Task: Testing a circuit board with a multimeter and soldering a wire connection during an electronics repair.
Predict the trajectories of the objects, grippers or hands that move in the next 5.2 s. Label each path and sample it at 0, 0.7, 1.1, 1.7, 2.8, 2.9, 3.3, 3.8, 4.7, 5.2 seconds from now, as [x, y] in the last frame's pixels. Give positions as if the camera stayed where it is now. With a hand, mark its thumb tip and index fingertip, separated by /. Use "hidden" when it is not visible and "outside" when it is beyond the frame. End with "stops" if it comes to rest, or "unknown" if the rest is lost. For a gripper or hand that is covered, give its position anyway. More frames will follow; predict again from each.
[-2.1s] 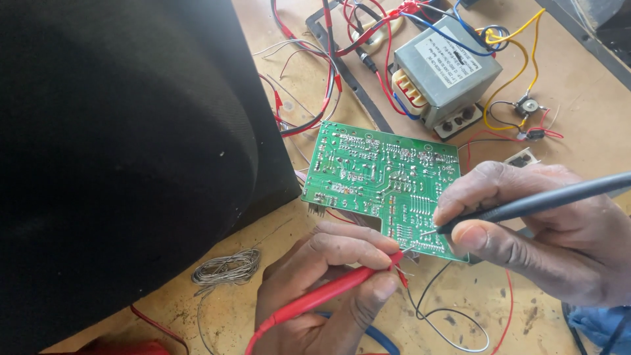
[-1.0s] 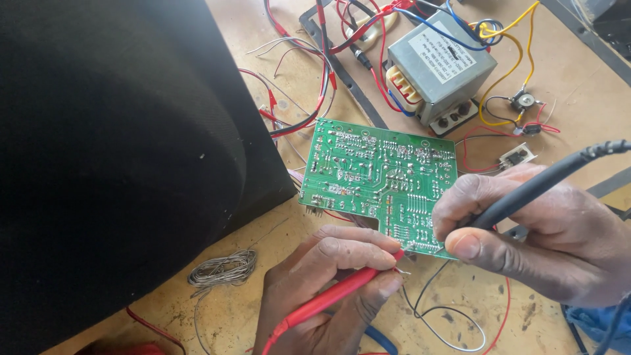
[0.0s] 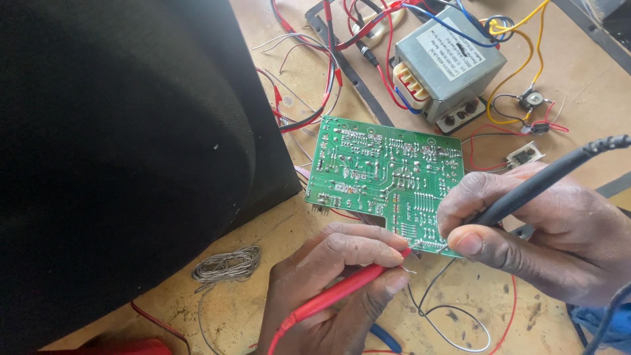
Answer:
red multimeter probe: [343, 289] [347, 298] [350, 281] [343, 261] [349, 259] [349, 259] [351, 261] [356, 262] [353, 262] [338, 268]
black multimeter probe: [525, 191] [524, 193] [515, 197] [479, 211] [478, 207] [479, 207] [479, 208] [481, 208] [480, 208] [558, 197]
green circuit board: [388, 180] [388, 180] [388, 180] [389, 179] [395, 185] [395, 185] [396, 186] [397, 186] [397, 187] [396, 196]
left hand: [400, 271]/[399, 265] [403, 277]/[405, 271] [406, 271]/[400, 246] [391, 254]/[385, 239] [398, 258]/[394, 248] [398, 258]/[394, 248] [405, 261]/[396, 249] [407, 260]/[399, 251] [402, 262]/[396, 249] [395, 259]/[389, 249]
right hand: [463, 240]/[446, 240] [462, 241]/[445, 240] [457, 244]/[439, 238] [438, 251]/[423, 248] [436, 253]/[423, 248] [437, 252]/[427, 250] [438, 255]/[425, 253] [435, 254]/[424, 252] [437, 256]/[427, 252] [468, 208]/[429, 196]

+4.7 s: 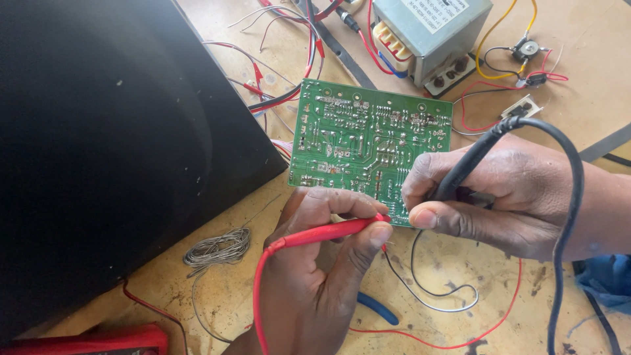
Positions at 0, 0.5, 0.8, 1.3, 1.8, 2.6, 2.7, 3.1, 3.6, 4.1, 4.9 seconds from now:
red multimeter probe: [329, 231] [310, 236] [348, 333] [352, 171] [322, 313] [309, 335] [310, 340] [302, 336] [309, 328] [314, 317] outside
black multimeter probe: [464, 167] [544, 143] [489, 149] [337, 30] [245, 85] [238, 86] [236, 74] outside [211, 27] outside [413, 68]
green circuit board: [373, 150] [357, 157] stops
white and black wire with red tape: [257, 71] [257, 71] [257, 71] [257, 71] [257, 71] [193, 75] [195, 70] [179, 53] [175, 56] outside [338, 96]
left hand: [378, 226]/[376, 216] [367, 221]/[365, 214] [416, 286]/[362, 235] [313, 133]/[280, 150] [281, 243]/[265, 247] [270, 263]/[254, 266] [277, 276]/[255, 263] [276, 271]/[249, 267] [268, 269]/[252, 262] [266, 263]/[257, 261] [402, 344]/[338, 318]
right hand: [420, 220]/[414, 220] [449, 165]/[410, 159] [412, 142]/[386, 128] [296, 6]/[282, 27] [258, 98]/[235, 88] [214, 112]/[228, 74] [232, 96]/[225, 70] outside/[206, 2] [172, 49]/[191, 33] outside [353, 103]/[348, 76]

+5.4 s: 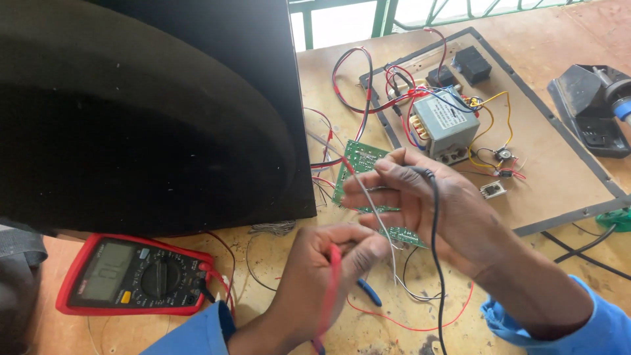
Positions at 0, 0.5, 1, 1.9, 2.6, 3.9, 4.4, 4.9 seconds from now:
red multimeter probe: [332, 276] [285, 232] [292, 272] [376, 300] [372, 318] [409, 309] [411, 297] [416, 297]
black multimeter probe: [416, 173] [434, 227] [484, 197] [448, 211] hidden hidden hidden hidden
blue and grey soldering iron: [621, 106] [621, 106] [621, 106] [621, 106] [621, 106] outside hidden hidden
white and black wire with red tape: [349, 168] [339, 184] [355, 178] [332, 196] [332, 197] [327, 229] stops
left hand: [390, 243]/[393, 254] [349, 207]/[369, 224] [336, 233]/[336, 220] [387, 242]/[380, 238] [381, 259]/[377, 242] [403, 257]/[388, 268] [400, 249]/[388, 262] [402, 250]/[389, 263]
right hand: [382, 164]/[378, 176] [400, 281]/[420, 235] [434, 213]/[458, 198] [417, 225]/[439, 221] [392, 258]/[378, 254] outside unknown

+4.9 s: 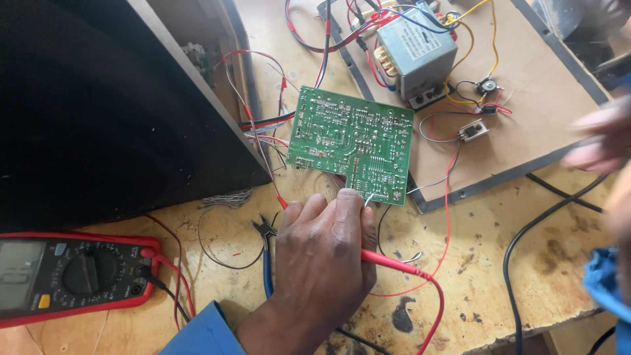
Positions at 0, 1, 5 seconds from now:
red multimeter probe: [386, 261] [371, 286] [398, 254]
blue and grey soldering iron: hidden [432, 164] [498, 271]
left hand: [369, 211]/[356, 227] [379, 222]/[372, 233] [365, 213]/[363, 233]
right hand: [629, 136]/[578, 127] [408, 216]/[414, 168] [486, 261]/[528, 302]

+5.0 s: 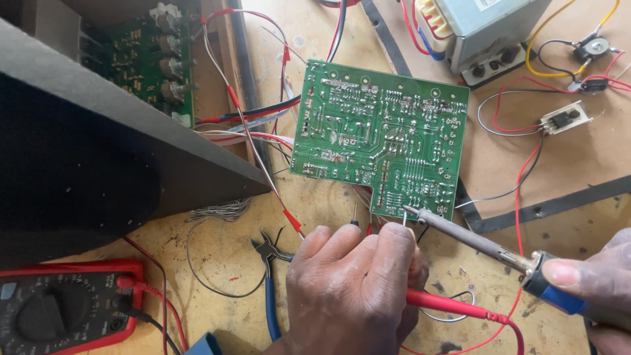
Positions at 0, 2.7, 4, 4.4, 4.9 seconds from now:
red multimeter probe: [444, 304] [402, 345] outside [293, 354] outside
blue and grey soldering iron: [557, 286] outside outside hidden hidden
white and black wire with red tape: [292, 220] [272, 208] [250, 219] [289, 205] [294, 210]
left hand: [396, 241]/[392, 264] [409, 249]/[393, 211] [321, 292]/[322, 264] [354, 270]/[332, 264] [357, 268]/[344, 248]
right hand: [539, 268]/[592, 321] outside outside outside [303, 4]/outside

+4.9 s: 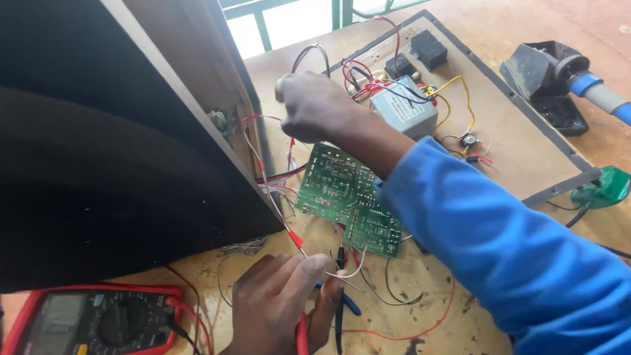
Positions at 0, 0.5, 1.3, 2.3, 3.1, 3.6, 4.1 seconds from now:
red multimeter probe: [302, 337] [303, 336] [303, 330] [305, 321] [332, 306] [351, 296] [354, 294]
white and black wire with red tape: [295, 239] [300, 241] [300, 243] [299, 243] [300, 238] [344, 208] [341, 211]
left hand: [336, 274]/[327, 263] [333, 277]/[327, 275] [333, 276]/[326, 282] [338, 268]/[326, 281] [349, 264]/[337, 269] [389, 265]/[371, 240] [394, 275]/[373, 243]
right hand: [297, 115]/[285, 105] [279, 91]/[268, 92] [262, 62]/[265, 49] [266, 72]/[271, 58] [309, 102]/[289, 120] [309, 116]/[287, 123] [290, 84]/[302, 76]

